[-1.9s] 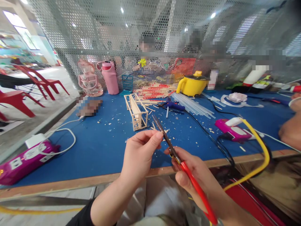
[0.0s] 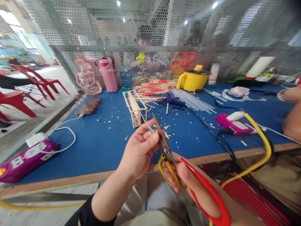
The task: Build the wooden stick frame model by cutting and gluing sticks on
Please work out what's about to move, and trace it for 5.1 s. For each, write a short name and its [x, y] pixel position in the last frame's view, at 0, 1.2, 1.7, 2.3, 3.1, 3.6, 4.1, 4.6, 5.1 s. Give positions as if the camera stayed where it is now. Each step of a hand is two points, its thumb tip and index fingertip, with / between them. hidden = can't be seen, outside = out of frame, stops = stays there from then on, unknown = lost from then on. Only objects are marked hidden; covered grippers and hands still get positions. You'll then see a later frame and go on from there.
red and yellow handled scissors: [174, 160] [172, 170] [170, 175] [168, 148] [207, 137] [195, 128] [191, 125] stops
short wooden stick piece: [157, 131] [159, 141] [157, 145] [156, 128] hidden hidden [149, 131] [143, 123] [137, 114]
left hand: [161, 133]/[156, 122] [164, 143]/[160, 132] [161, 146]/[158, 138] [157, 129]/[157, 127] [159, 124]/[162, 121] [161, 128]/[168, 121] [149, 130]/[148, 122] [136, 135]/[135, 124] [140, 119]/[141, 116]
right hand: [181, 162]/[165, 169] [164, 183]/[165, 185] [163, 192]/[167, 188] [166, 136]/[162, 163] [196, 135]/[209, 145] [187, 132]/[206, 134] [150, 130]/[148, 134] [140, 130]/[141, 134] [140, 114]/[140, 115]

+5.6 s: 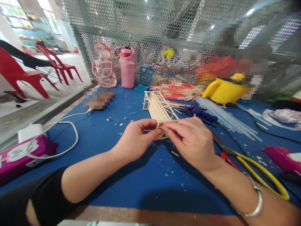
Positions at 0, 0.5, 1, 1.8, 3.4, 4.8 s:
wooden stick frame model: [159, 113] [158, 113] [160, 113] [160, 113] [165, 115] [159, 114]
blue hot glue gun: [203, 114] [203, 114] [203, 114] [203, 114] [203, 114] [212, 133]
short wooden stick piece: [160, 126] [160, 126] [163, 125] [161, 126] [191, 177] hidden
left hand: [163, 130]/[167, 126] [166, 130]/[166, 128] [166, 127]/[166, 130] [165, 128]/[165, 127] [202, 178]/[194, 206] [157, 134]/[152, 132]
right hand: [166, 129]/[164, 127] [167, 130]/[162, 125] [181, 128]/[173, 124] [170, 133]/[163, 128] [189, 184]/[192, 199] [208, 145]/[199, 131]

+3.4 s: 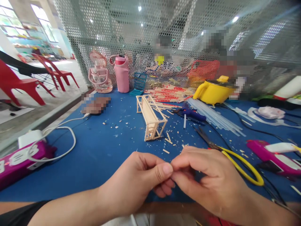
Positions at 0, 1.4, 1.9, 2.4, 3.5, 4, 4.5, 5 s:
blue hot glue gun: [191, 114] [192, 130] [265, 69] [206, 140] [194, 133] [194, 133] [221, 116] [197, 114]
left hand: [178, 165]/[174, 190] [147, 134]/[144, 133] [147, 140]/[136, 146] [151, 135]/[146, 135] [148, 134]/[147, 136] [148, 134]/[147, 136] [142, 128]/[136, 138] [157, 138]/[165, 155]
right hand: [170, 172]/[171, 184] [190, 141]/[182, 129] [262, 84]/[273, 64] [196, 148]/[189, 136] [187, 141]/[181, 139] [187, 141]/[184, 147] [224, 124]/[220, 110] [204, 117]/[198, 110]

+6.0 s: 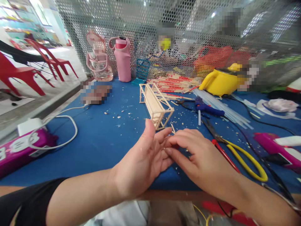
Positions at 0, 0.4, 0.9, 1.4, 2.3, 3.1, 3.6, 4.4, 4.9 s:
short wooden stick piece: [164, 148] [173, 139] [171, 140] [160, 118] [160, 118] [159, 118] [161, 119] hidden hidden
short wooden stick piece: [173, 132] [173, 132] [173, 132] [173, 132] [173, 132] [173, 132] [173, 132] [172, 132] [170, 97]
left hand: [152, 115]/[176, 130] [163, 116]/[179, 126] [174, 137]/[171, 146] [155, 124]/[149, 119] [158, 121]/[157, 124] [159, 122]/[157, 124] [158, 123]/[156, 124] [156, 127]/[154, 129] [147, 126]/[151, 128]
right hand: [168, 147]/[168, 152] [177, 138]/[176, 140] [175, 139]/[174, 142] [164, 116]/[164, 121] [164, 119]/[163, 120] [163, 119]/[162, 121] [183, 108]/[183, 103] [174, 130]/[173, 134] [174, 99]/[173, 96]

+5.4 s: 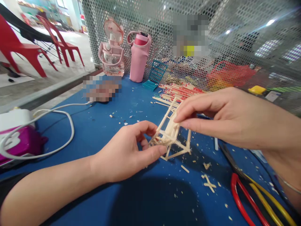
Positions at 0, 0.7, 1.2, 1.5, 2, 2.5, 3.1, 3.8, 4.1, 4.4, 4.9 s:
short wooden stick piece: [188, 125] [168, 131] [168, 133] [169, 132] [168, 132] [168, 132] [169, 130] [166, 129] [177, 122] [184, 128] [180, 131]
left hand: [166, 149]/[161, 142] [167, 142]/[160, 140] [167, 141]/[160, 140] [167, 142]/[160, 140] [172, 141]/[163, 129] [171, 137]/[160, 127] [170, 143]/[158, 122] [169, 139]/[159, 121] [167, 138]/[159, 119] [168, 143]/[158, 120] [174, 146]/[160, 121]

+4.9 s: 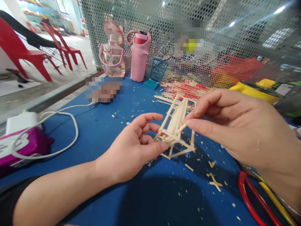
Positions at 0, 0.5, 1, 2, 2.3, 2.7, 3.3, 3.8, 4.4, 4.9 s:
wooden stick frame model: [177, 127] [177, 127] [177, 127] [173, 127] [173, 127] [171, 126] [171, 122] [177, 123] stops
short wooden stick piece: [182, 128] [179, 127] [178, 129] hidden hidden [228, 120] [205, 113] hidden hidden hidden
left hand: [176, 144]/[162, 119] [175, 142]/[165, 118] [176, 142]/[166, 122] [145, 119]/[140, 110] [137, 106]/[135, 107] [166, 159]/[165, 141] [184, 161]/[178, 147] [191, 154]/[181, 143] [193, 148]/[187, 146] [189, 148]/[185, 144]

